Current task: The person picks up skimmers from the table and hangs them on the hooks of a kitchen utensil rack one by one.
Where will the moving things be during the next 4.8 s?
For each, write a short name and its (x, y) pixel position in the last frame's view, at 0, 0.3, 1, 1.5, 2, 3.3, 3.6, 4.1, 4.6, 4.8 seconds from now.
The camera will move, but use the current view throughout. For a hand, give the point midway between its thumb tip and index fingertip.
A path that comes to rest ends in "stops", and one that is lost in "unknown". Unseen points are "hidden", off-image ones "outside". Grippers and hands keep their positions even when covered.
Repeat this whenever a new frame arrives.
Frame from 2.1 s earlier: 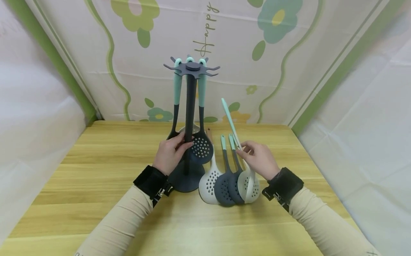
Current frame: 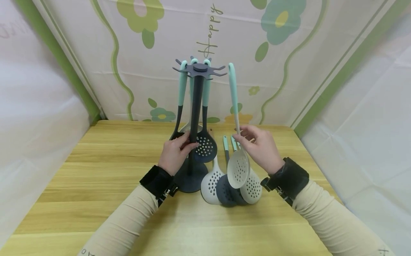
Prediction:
white skimmer with mint handle: (238, 127) (237, 125) (235, 125) (234, 125) (231, 125) (222, 126) (219, 127) (216, 126) stops
right hand: (235, 134) (234, 133) (233, 133) (233, 134) (229, 135) (219, 136) (215, 137) (213, 136) stops

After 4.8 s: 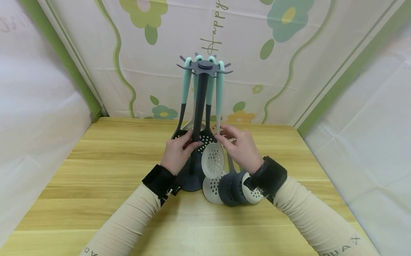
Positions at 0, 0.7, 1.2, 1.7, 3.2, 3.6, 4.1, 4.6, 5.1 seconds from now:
right hand: (215, 133) (216, 134) (216, 135) (216, 137) (234, 141) (242, 144) (249, 149) (250, 154) (250, 158)

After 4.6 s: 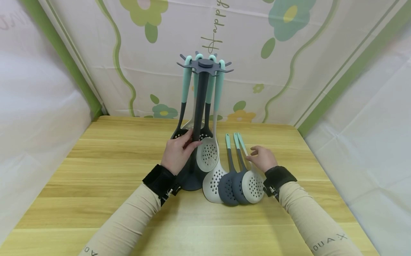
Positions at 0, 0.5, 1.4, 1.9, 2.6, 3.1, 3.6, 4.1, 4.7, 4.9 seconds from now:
right hand: (250, 154) (251, 157) (250, 161) (249, 162) (249, 166) (249, 165) (250, 165) (250, 161) (249, 158) (250, 157)

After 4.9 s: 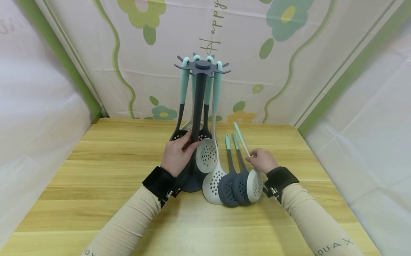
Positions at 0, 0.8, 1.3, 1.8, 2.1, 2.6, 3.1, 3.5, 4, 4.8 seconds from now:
white skimmer with mint handle: (250, 157) (249, 154) (247, 150) (248, 146) (247, 143) (246, 137) (247, 132) (247, 130) (243, 129) (237, 128)
right hand: (249, 158) (248, 153) (247, 149) (247, 147) (247, 145) (244, 142) (243, 142) (242, 142) (237, 143) (232, 143)

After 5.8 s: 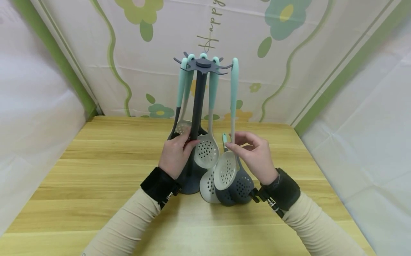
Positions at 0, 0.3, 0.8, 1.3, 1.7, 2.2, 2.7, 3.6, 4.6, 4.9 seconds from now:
white skimmer with mint handle: (233, 125) (233, 125) (231, 125) (226, 126) (225, 128) (224, 129) (223, 130) (218, 127) (216, 123) (215, 123)
right hand: (229, 141) (229, 141) (227, 141) (224, 143) (222, 145) (221, 146) (219, 148) (214, 143) (212, 135) (211, 134)

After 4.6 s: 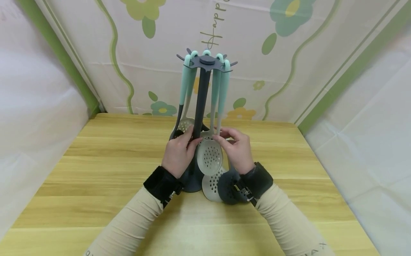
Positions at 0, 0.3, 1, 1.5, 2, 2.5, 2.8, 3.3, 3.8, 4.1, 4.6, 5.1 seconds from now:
left hand: (199, 135) (198, 135) (198, 135) (199, 137) (200, 125) stops
right hand: (215, 133) (214, 133) (214, 134) (214, 134) (215, 134) (221, 133) (227, 133) (235, 135) (240, 139) (242, 142) (243, 150) (242, 156)

